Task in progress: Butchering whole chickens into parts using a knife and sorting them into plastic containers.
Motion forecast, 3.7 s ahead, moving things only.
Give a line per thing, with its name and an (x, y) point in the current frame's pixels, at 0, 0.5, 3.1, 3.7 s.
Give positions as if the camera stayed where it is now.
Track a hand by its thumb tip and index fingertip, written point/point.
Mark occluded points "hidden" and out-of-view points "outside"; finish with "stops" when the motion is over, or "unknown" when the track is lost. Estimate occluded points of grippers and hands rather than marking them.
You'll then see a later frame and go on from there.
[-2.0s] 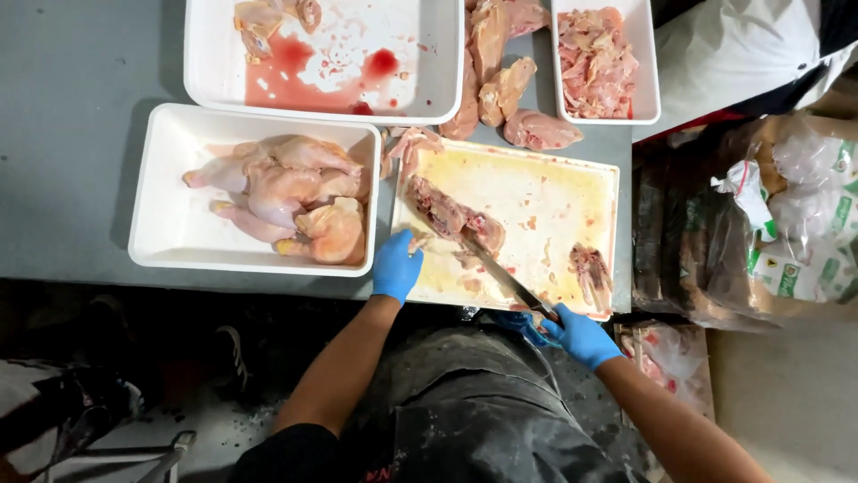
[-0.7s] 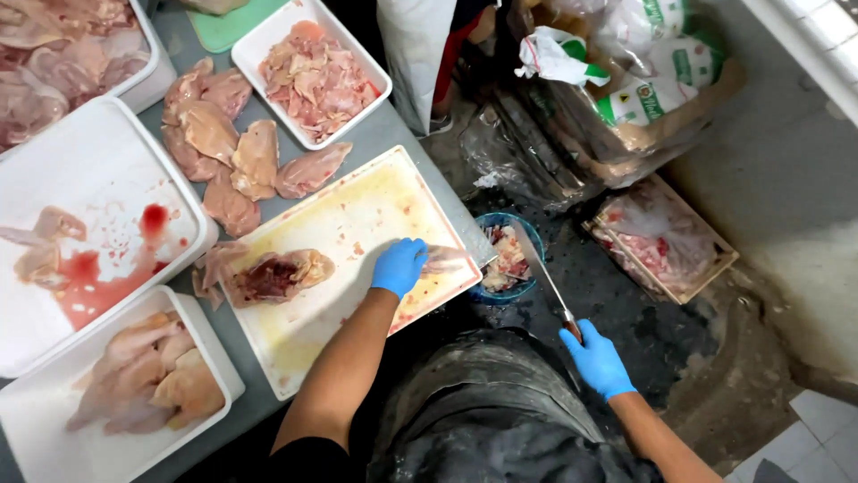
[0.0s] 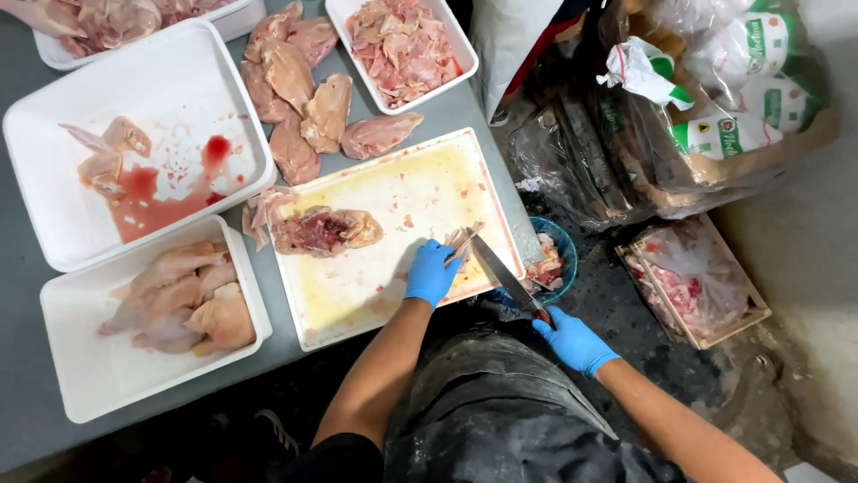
large kitchen knife: (509, 279) (489, 274) hidden (555, 272)
bony chicken carcass: (326, 231) (326, 231) (368, 218) (400, 236)
left hand: (457, 260)/(453, 253) (450, 252)/(443, 249) (421, 261)/(409, 235) (432, 290)/(404, 265)
right hand: (532, 321)/(542, 322) (508, 318)/(518, 317) unknown

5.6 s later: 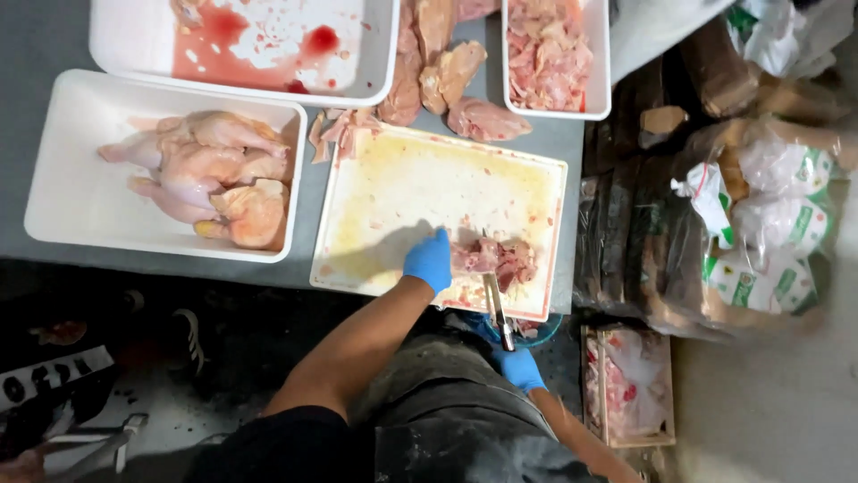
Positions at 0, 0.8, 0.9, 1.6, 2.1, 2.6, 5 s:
large kitchen knife: (495, 302) (821, 392) (500, 292) (501, 257) (496, 239) (472, 216) hidden
bony chicken carcass: (488, 259) (488, 238) (493, 236) (501, 230) (494, 213) (478, 191) (359, 37)
left hand: (447, 266)/(439, 225) (455, 266)/(441, 225) (461, 268)/(442, 224) (483, 261)/(459, 224) (474, 234)/(446, 221) (466, 216)/(440, 222) outside
right hand: (493, 336)/(499, 341) (590, 302)/(578, 306) (511, 312)/(513, 313) (512, 323)/(536, 324) (516, 311)/(524, 311) (507, 267)/(518, 267) unknown

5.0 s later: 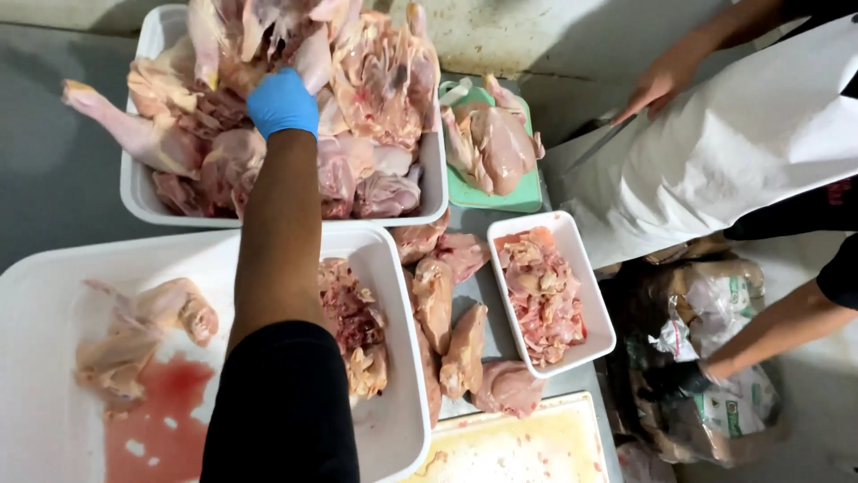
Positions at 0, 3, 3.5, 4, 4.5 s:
split-open chicken with legs: (268, 40) (282, 482) stops
whole raw chicken: hidden (520, 476) (510, 465) (535, 468) outside
left hand: (304, 94)/(289, 85) outside outside outside outside

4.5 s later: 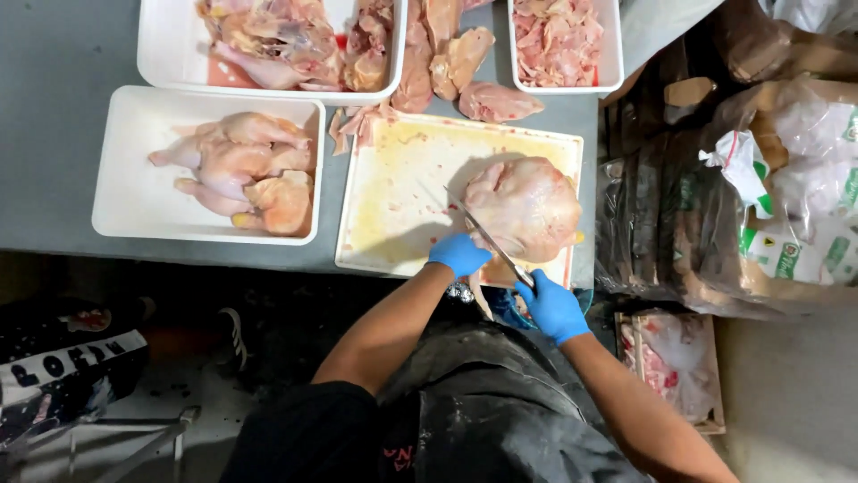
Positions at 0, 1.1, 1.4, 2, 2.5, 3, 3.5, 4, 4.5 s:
large kitchen knife: (492, 246) (525, 274) (483, 243) (503, 266) (503, 283) (542, 298) (570, 278) (492, 207) (507, 251)
whole raw chicken: (523, 208) (520, 216) (519, 216) (532, 212) (532, 212) (539, 207) (524, 167) (519, 172) (525, 185)
chicken wing: (473, 279) (459, 279) (459, 277) (440, 240) outside hidden hidden hidden hidden
chicken wing: (485, 181) (485, 181) (485, 181) (485, 181) (485, 181) (509, 169) (481, 221) (490, 227) (469, 232)
left hand: (489, 258)/(474, 253) (462, 267)/(458, 259) (462, 267)/(456, 256) (461, 235)/(455, 225) outside (485, 198)/(520, 174) (504, 229)/(486, 212) (489, 233)/(484, 237) (469, 237)/(470, 244)
right hand: (519, 284)/(531, 286) (539, 296)/(551, 299) (509, 276)/(523, 282) (530, 299)/(544, 306) (527, 327)/(536, 334) (561, 349)/(566, 359) (579, 335)/(585, 334) (523, 245)/(538, 241) (515, 276)/(530, 284)

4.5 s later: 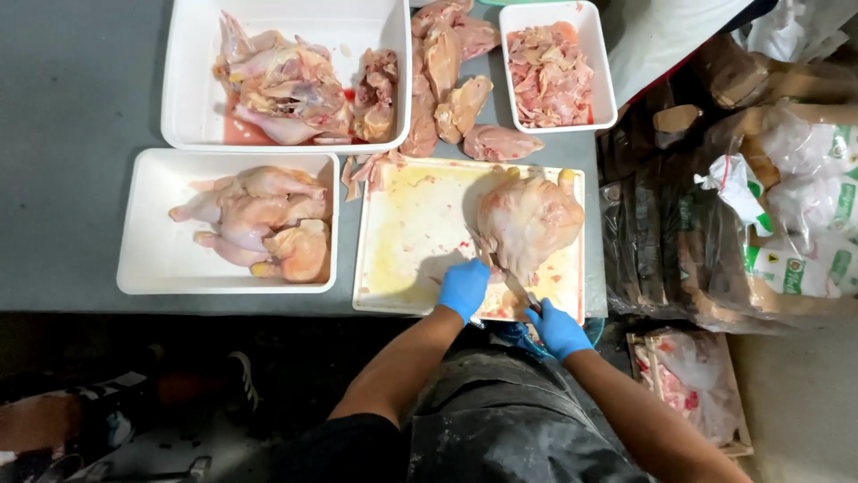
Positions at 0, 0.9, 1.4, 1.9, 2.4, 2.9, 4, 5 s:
large kitchen knife: (515, 284) (502, 292) (521, 314) (565, 392) (611, 371) (674, 428) (673, 376) (614, 355)
whole raw chicken: (528, 221) (518, 213) (518, 213) (518, 213) (518, 213) (518, 213) (517, 212) (511, 242)
chicken wing: (477, 270) (419, 213) (375, 160) hidden hidden hidden hidden hidden
left hand: (477, 273)/(478, 280) (411, 214)/(413, 217) (412, 195)/(401, 167) (445, 224)/(437, 197) (525, 304)/(511, 274) (609, 306)/(598, 281) (531, 223)/(546, 185) (510, 285)/(484, 239)
right hand: (525, 309)/(539, 315) (518, 332)/(531, 335) (527, 371)/(533, 385) (553, 452)/(552, 473) (616, 433)/(628, 454) outside (667, 425)/(662, 442) (614, 411)/(617, 428)

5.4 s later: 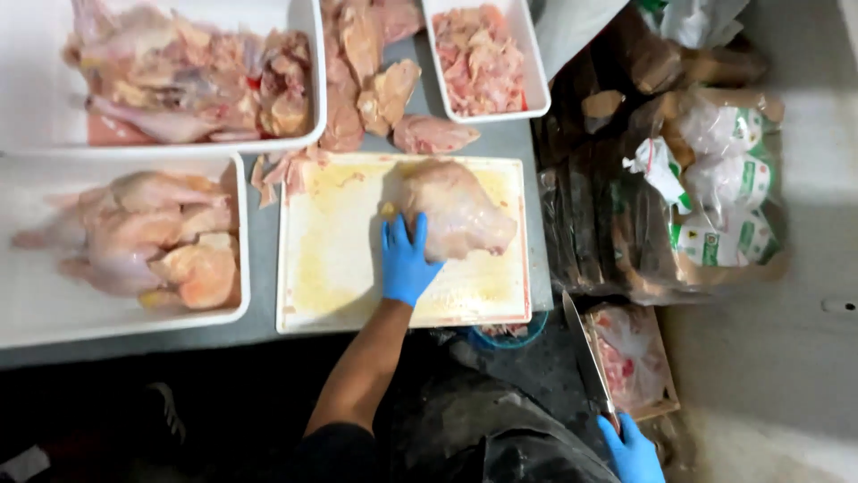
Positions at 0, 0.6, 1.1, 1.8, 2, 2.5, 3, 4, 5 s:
large kitchen knife: (589, 362) (528, 292) (500, 287) (485, 324) (501, 329) (493, 273) (495, 278) (448, 261) (458, 290)
whole raw chicken: (450, 209) (469, 211) (454, 243) (472, 243) (461, 239) (452, 217) (462, 227) (461, 226) (434, 220)
left hand: (444, 254)/(422, 215) (423, 235)/(431, 190) (408, 298)/(415, 233) (422, 302)/(431, 233) (411, 291)/(417, 235) (421, 257)/(402, 226) (424, 262)/(413, 238) (430, 273)/(407, 224) (376, 250)/(371, 225)
right hand: (600, 421)/(607, 425) (542, 355)/(549, 360) (526, 339)/(525, 336) (509, 369)/(502, 372) (523, 381)/(524, 377) (515, 324)/(516, 322) (511, 324)/(509, 328) (454, 310)/(454, 313) (487, 330)/(487, 335)

